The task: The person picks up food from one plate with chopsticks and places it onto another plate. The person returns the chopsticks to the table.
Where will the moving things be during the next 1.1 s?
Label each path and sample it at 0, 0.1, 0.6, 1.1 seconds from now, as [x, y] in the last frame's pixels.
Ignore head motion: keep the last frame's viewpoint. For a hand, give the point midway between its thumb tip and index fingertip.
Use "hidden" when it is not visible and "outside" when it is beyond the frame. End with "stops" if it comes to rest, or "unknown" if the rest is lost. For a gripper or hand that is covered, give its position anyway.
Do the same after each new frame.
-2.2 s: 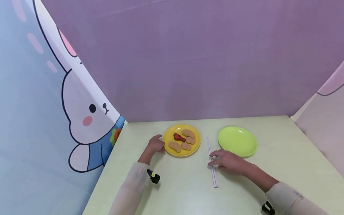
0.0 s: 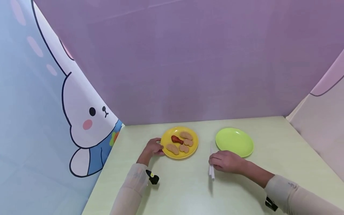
pair of white chopsticks: [212, 160] [213, 159] [215, 144] [215, 140]
right hand: [210, 164] [212, 160] [214, 145] [214, 141]

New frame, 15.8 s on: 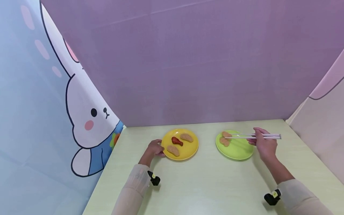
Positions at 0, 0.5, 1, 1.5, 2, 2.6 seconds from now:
pair of white chopsticks: [253, 136] [255, 138] [254, 138] [254, 136] [244, 136] [231, 138]
right hand: [254, 129] [257, 130] [256, 130] [254, 128] [243, 129] [230, 131]

